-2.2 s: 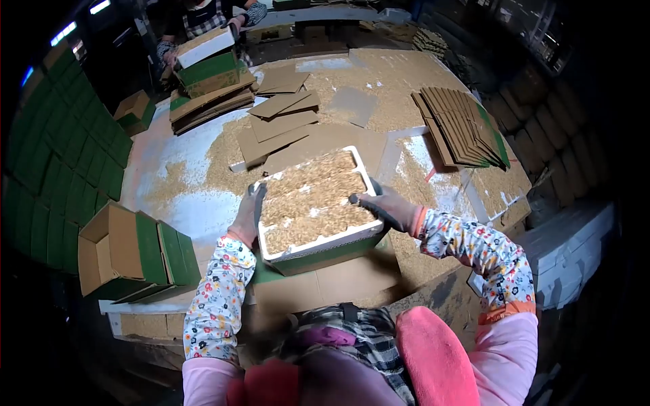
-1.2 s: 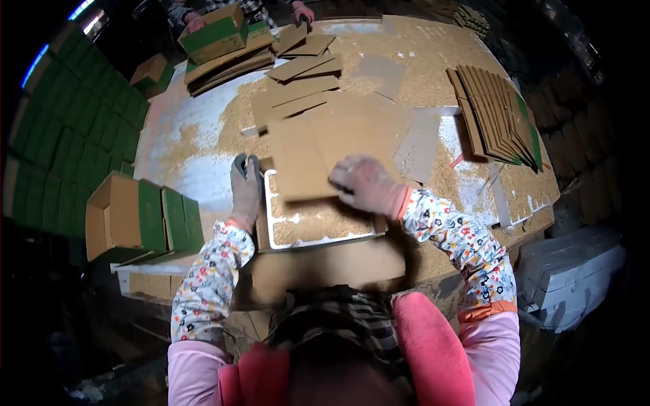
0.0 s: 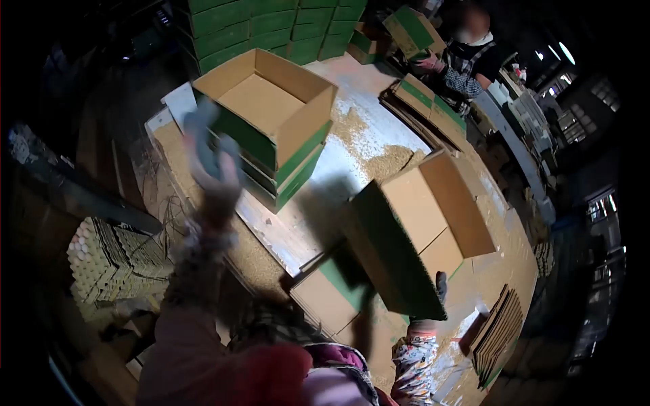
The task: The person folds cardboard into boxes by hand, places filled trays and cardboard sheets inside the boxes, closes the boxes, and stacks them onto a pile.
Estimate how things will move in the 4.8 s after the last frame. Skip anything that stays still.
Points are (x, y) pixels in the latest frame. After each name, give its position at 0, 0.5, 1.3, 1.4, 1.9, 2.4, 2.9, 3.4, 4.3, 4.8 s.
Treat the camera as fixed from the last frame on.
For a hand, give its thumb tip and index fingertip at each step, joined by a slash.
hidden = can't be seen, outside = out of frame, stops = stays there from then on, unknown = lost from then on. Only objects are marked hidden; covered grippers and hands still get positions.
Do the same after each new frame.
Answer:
green and brown cardboard box: (418, 233) (269, 86) (273, 78) stops
green and brown cardboard box: (350, 299) (350, 299) (422, 316) (441, 328) (447, 375) (451, 388) (440, 326) (429, 319) (413, 312) (415, 315)
left hand: (236, 143)/(236, 122) (192, 106)/(198, 106) (374, 237)/(381, 222) (373, 206)/(374, 201) (269, 190)/(300, 178) (315, 212)/(336, 189) (426, 271)/(418, 259) (413, 320)/(423, 276) (414, 288)/(426, 262) (411, 268)/(425, 254)
right hand: (438, 274)/(426, 267) (317, 138)/(312, 135) (464, 366)/(475, 357) (486, 384)/(498, 371) outside/(525, 398) outside/(520, 404) (470, 349)/(474, 346) (456, 328)/(460, 317) (429, 324)/(442, 315) outside

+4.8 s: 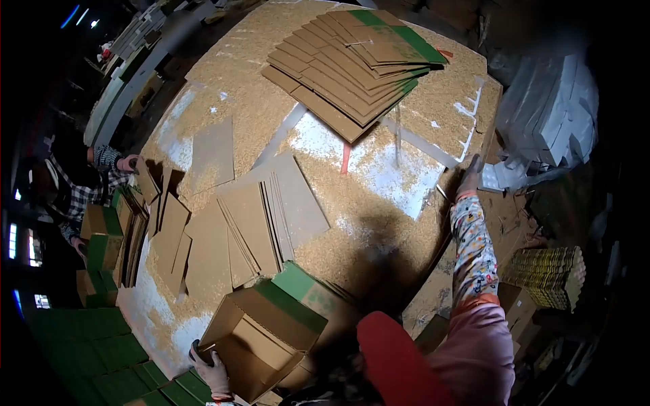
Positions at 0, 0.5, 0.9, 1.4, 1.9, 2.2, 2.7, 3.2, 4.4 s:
green and brown cardboard box: (260, 340) (249, 355) (228, 398) (238, 390) (248, 368) (245, 391) (245, 391) (246, 366) outside
white foam tray of husks: (442, 122) (415, 179) (253, 311) (261, 351) (269, 341) (269, 341) (269, 341) hidden hidden
brown cardboard sheet: (295, 198) (295, 198) (295, 198) (295, 198) (277, 198) (215, 321) (158, 299) (258, 349) (120, 396)
brown cardboard sheet: hidden hidden hidden hidden hidden (230, 212) (191, 256) (170, 316) (170, 316)
left hand: (212, 355)/(194, 344) (215, 355)/(194, 345) (187, 351)/(193, 348) (203, 361)/(198, 355) (216, 358)/(203, 353) (180, 375)/(173, 367) (165, 366)/(166, 351) (262, 380)/(245, 366) outside
right hand: (478, 159)/(476, 159) (431, 213)/(420, 206) (334, 337)/(306, 327) (278, 360)/(270, 330) (293, 190)/(295, 176) (252, 355)/(243, 353) (179, 277)/(187, 271) (294, 362)/(281, 353) outside/(142, 403)

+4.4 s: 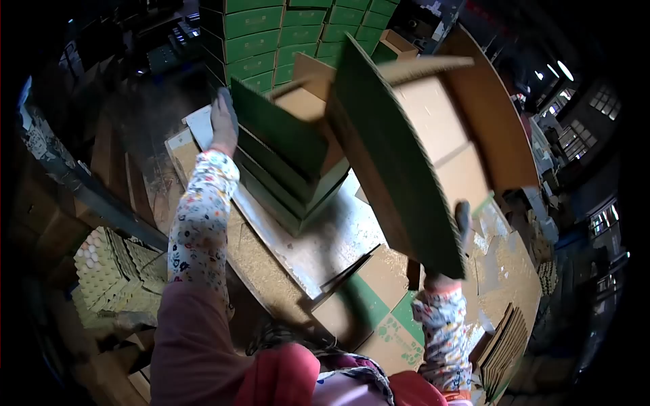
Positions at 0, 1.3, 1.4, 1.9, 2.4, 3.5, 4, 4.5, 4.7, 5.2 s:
green and brown cardboard box: (427, 162) (304, 86) stops
green and brown cardboard box: (376, 310) (503, 394) (507, 398) (480, 395) (472, 390) (445, 363) (448, 364) (449, 356) (447, 372) (448, 362)
white foam tray of husks: outside outside outside outside outside outside outside (489, 375) (486, 363) (472, 358)
brown cardboard sheet: hidden (441, 271) (441, 271) (441, 271) (441, 271) (441, 271) (441, 271) (441, 271) (441, 271) (455, 278)
left hand: (215, 94)/(224, 91) (457, 375)/(450, 357) (475, 380)/(473, 366) (452, 400)/(443, 384) (460, 373)/(464, 340) (452, 333)/(465, 321) (457, 335)/(468, 323) (466, 315)/(464, 317) (478, 319)/(476, 320) (451, 291)/(452, 276)
right hand: (461, 213)/(445, 199) outside/(479, 401) outside/(491, 403) (487, 369)/(496, 364) (447, 402)/(471, 380) outside outside (494, 395)/(487, 388) (501, 377)/(494, 373) (482, 375)/(485, 369)

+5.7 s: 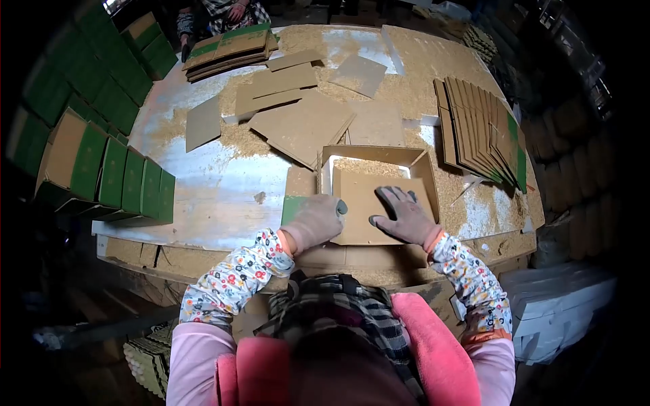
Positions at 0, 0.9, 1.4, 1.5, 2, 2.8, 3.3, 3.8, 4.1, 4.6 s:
green and brown cardboard box: (376, 193) (376, 193) (364, 186) (351, 183) (58, 110) (54, 153) stops
green and brown cardboard box: (330, 249) (330, 249) (330, 249) (330, 249) (330, 249) (349, 221) (361, 191) (378, 191) (361, 206) (356, 191)
brown cardboard sheet: (378, 208) (378, 192) (360, 191) (346, 179) (52, 105) hidden hidden hidden hidden hidden
left hand: (340, 214)/(340, 208) (315, 162)/(308, 140) (320, 192)/(306, 188) (277, 189)/(285, 187) (48, 213)/(49, 208) (296, 243)/(270, 231) (305, 145)/(300, 158) (384, 238)/(366, 182) (357, 206)/(316, 170) (305, 237)/(309, 214)
right hand: (373, 220)/(380, 189) (449, 168)/(450, 152) (398, 194)/(397, 190) (391, 191)/(387, 189) (90, 96)/(102, 103) (417, 234)/(439, 227) (475, 182)/(482, 171) (425, 178)/(423, 162) (408, 250)/(412, 203) (415, 191)/(421, 176)

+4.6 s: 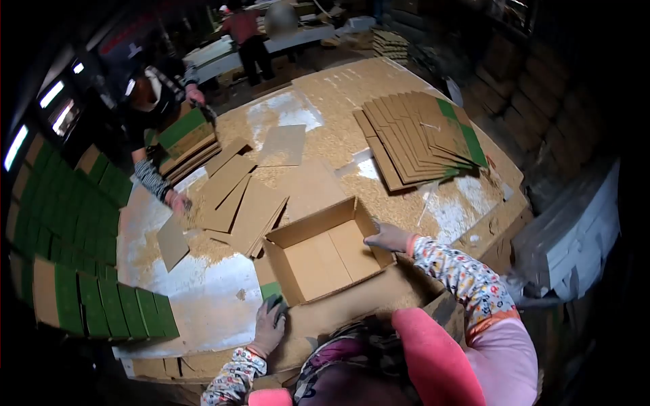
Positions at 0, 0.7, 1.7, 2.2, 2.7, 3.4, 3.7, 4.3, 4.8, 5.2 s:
green and brown cardboard box: (327, 252) (307, 272) (314, 272) (321, 256) (340, 252) (334, 250) (334, 250) (278, 281) hidden (32, 279)
white foam tray of husks: hidden hidden (489, 175) (360, 210) (334, 253) hidden hidden hidden hidden hidden
brown cardboard sheet: (254, 215) (254, 215) (254, 215) (254, 215) (245, 216) (321, 256) (331, 254) (290, 263) hidden hidden
bundle of flattened boxes: (419, 137) (422, 140) (384, 123) stops
left hand: (283, 320)/(278, 300) (264, 259)/(246, 235) (265, 254)/(247, 235) (276, 226)/(277, 222) (256, 205)/(244, 193) (310, 300)/(313, 294) (281, 252)/(279, 240) (232, 300)/(235, 294) (48, 335)/(49, 327) (70, 346)/(71, 347)
right hand: (364, 239)/(368, 219) (452, 148)/(455, 155) (501, 199)/(490, 194) (419, 232)/(411, 205) (368, 242)/(370, 231) (334, 271)/(329, 249) (387, 196)/(378, 186) (327, 251)/(321, 248) (25, 269)/(41, 246) (129, 335)/(129, 313)

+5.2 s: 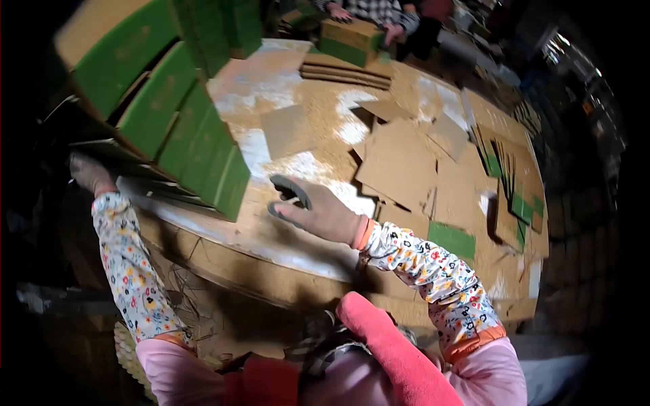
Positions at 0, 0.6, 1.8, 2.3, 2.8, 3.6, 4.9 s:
green and brown cardboard box: outside (513, 114) hidden hidden hidden hidden hidden
green and brown cardboard box: (427, 239) (498, 262) (455, 264) (443, 258) (449, 265) (452, 265) (449, 276)
left hand: (78, 157)/(78, 157) (448, 270)/(437, 251) (443, 252)/(414, 237) (411, 258)/(405, 234) (437, 231)/(437, 220) (440, 231)/(431, 216) (439, 199)/(432, 205)
right hand: (277, 212)/(279, 178) (527, 280)/(523, 269) (479, 288)/(490, 259) (478, 262)/(477, 250) (510, 267)/(507, 264) (510, 266)/(511, 261) (493, 257)/(485, 253)

